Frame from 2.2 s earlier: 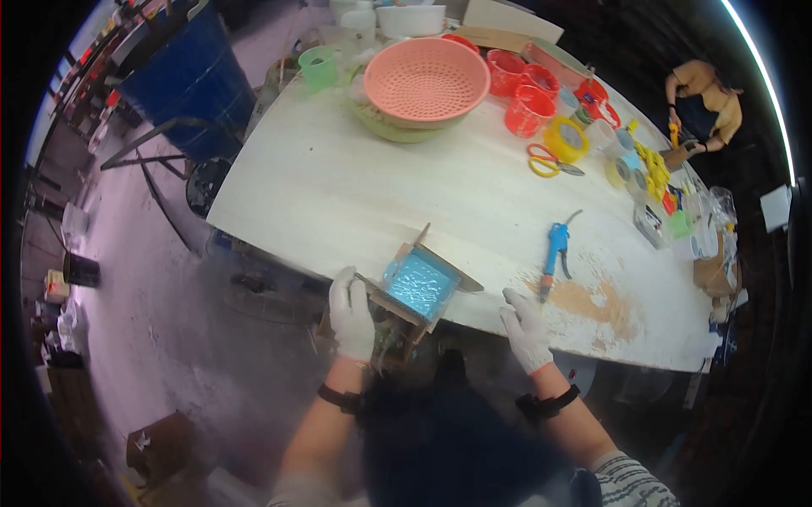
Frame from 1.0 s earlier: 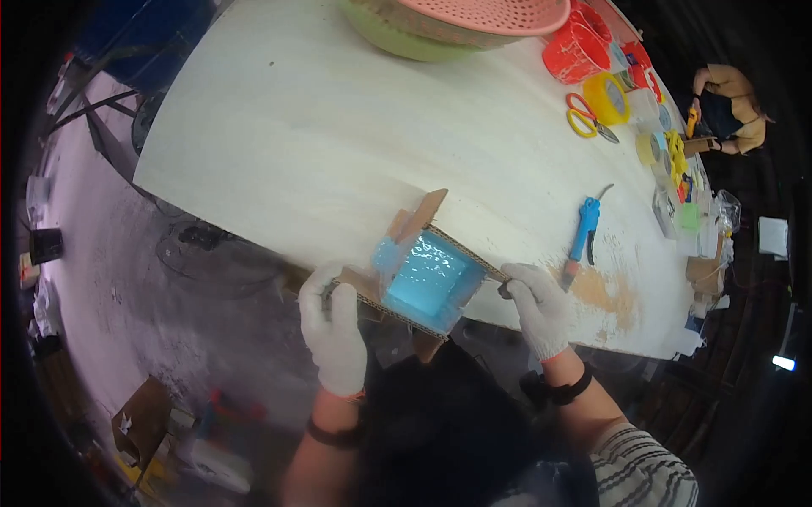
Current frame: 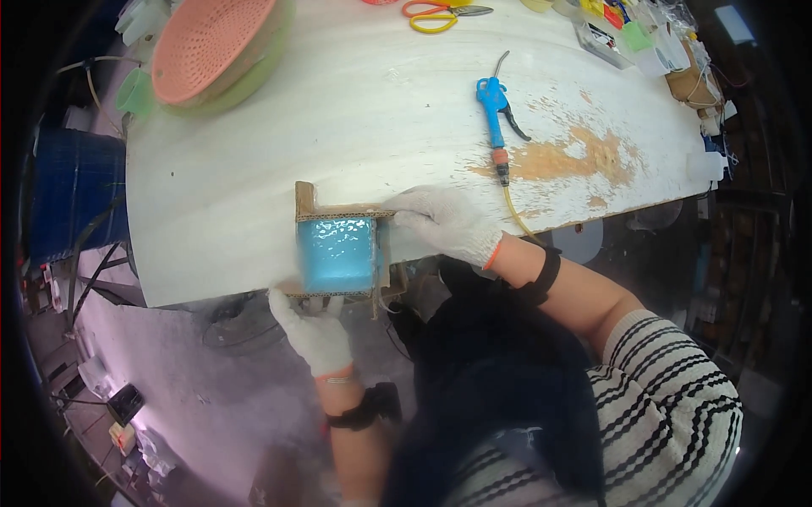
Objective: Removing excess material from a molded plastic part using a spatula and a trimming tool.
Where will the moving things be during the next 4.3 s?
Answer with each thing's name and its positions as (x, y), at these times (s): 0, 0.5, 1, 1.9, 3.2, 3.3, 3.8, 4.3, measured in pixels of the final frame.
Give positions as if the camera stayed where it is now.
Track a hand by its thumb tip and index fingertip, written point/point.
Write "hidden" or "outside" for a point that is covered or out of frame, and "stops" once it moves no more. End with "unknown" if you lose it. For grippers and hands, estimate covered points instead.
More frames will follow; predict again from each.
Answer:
left hand: (273, 290)/(283, 273) (277, 291)/(289, 277) (279, 290)/(288, 277) (283, 291)/(286, 279) (286, 289)/(283, 273) (288, 301)/(287, 286) (331, 347)/(332, 343) (348, 278)/(348, 259)
right hand: (401, 218)/(387, 206) (404, 216)/(393, 204) (404, 213)/(394, 201) (411, 211)/(403, 200) (419, 202)/(411, 186) (439, 193)/(430, 182) (527, 278)/(525, 275) (544, 318)/(543, 315)

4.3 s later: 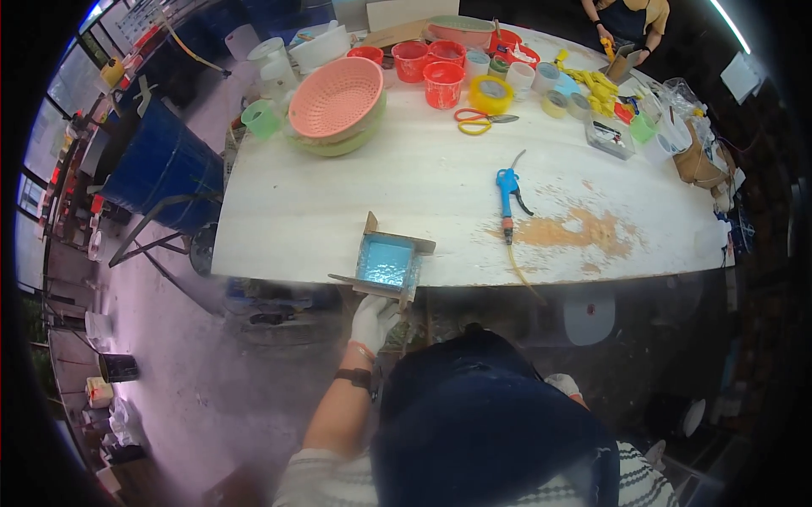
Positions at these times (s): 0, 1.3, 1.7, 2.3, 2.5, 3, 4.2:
cardboard mold box with blue silicone: (386, 265) (385, 266) (383, 270) (378, 296) (384, 278) (387, 261) (382, 264)
left hand: (382, 299)/(385, 288) (389, 304)/(387, 288) (381, 319)/(384, 309) (366, 332)/(375, 326) (388, 327)/(386, 314) (399, 298)/(397, 286) (403, 291)/(399, 278)
right hand: (545, 379)/(546, 380) (548, 380)/(546, 381) (531, 364)/(531, 366) (534, 344)/(535, 346) (533, 343)/(534, 344) (556, 346)/(558, 345) (555, 353)/(561, 353)

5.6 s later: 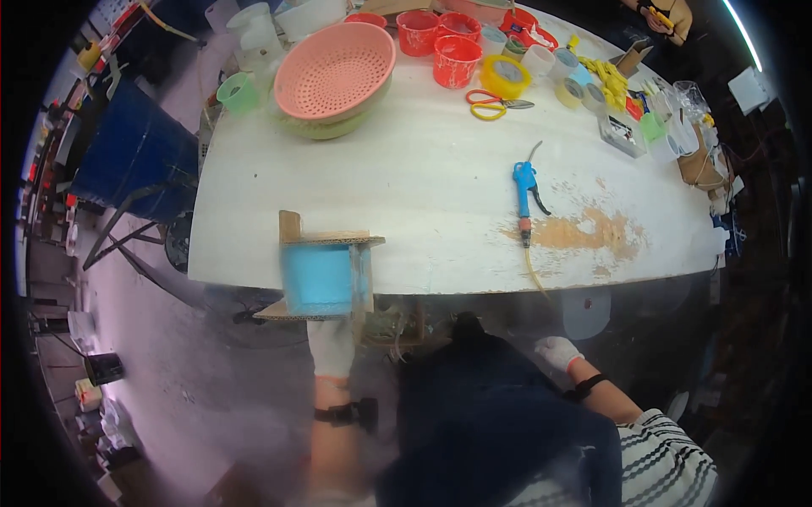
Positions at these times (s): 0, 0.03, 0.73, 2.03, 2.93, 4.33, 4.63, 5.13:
cardboard mold box with blue silicone: (322, 275) (323, 275) (365, 270) (284, 265) (287, 263) (287, 263) (291, 267) (293, 267)
left hand: (338, 307)/(332, 286) (339, 307)/(333, 285) (376, 306)/(369, 287) (304, 300)/(302, 286) (339, 434)/(347, 433) (242, 298)/(240, 287) (247, 296)/(246, 285) (250, 295)/(250, 286)
right hand: (536, 349)/(535, 347) (536, 349)/(536, 347) (542, 357)/(541, 354) (542, 350)/(543, 346) (516, 213)/(538, 188) (350, 241)/(354, 231) (344, 235)/(350, 226) (336, 229)/(347, 231)

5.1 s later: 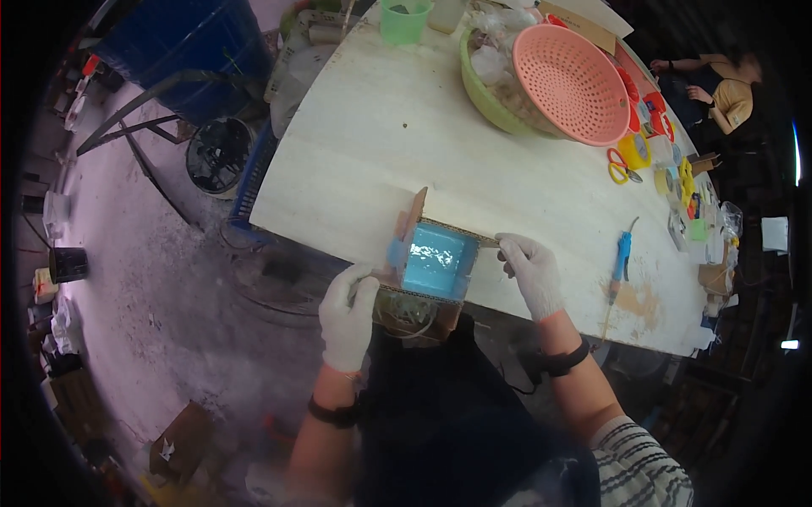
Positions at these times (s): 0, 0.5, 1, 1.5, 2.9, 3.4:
left hand: (371, 282)/(366, 267) (370, 284)/(365, 272) (357, 280)/(354, 273) (364, 273)/(362, 266) (357, 267)/(356, 261) (358, 265)/(355, 258)
right hand: (505, 241)/(499, 242) (503, 242)/(497, 245) (488, 242)/(482, 241) (480, 238)/(473, 233) (481, 235)/(477, 234) (494, 234)/(489, 233)

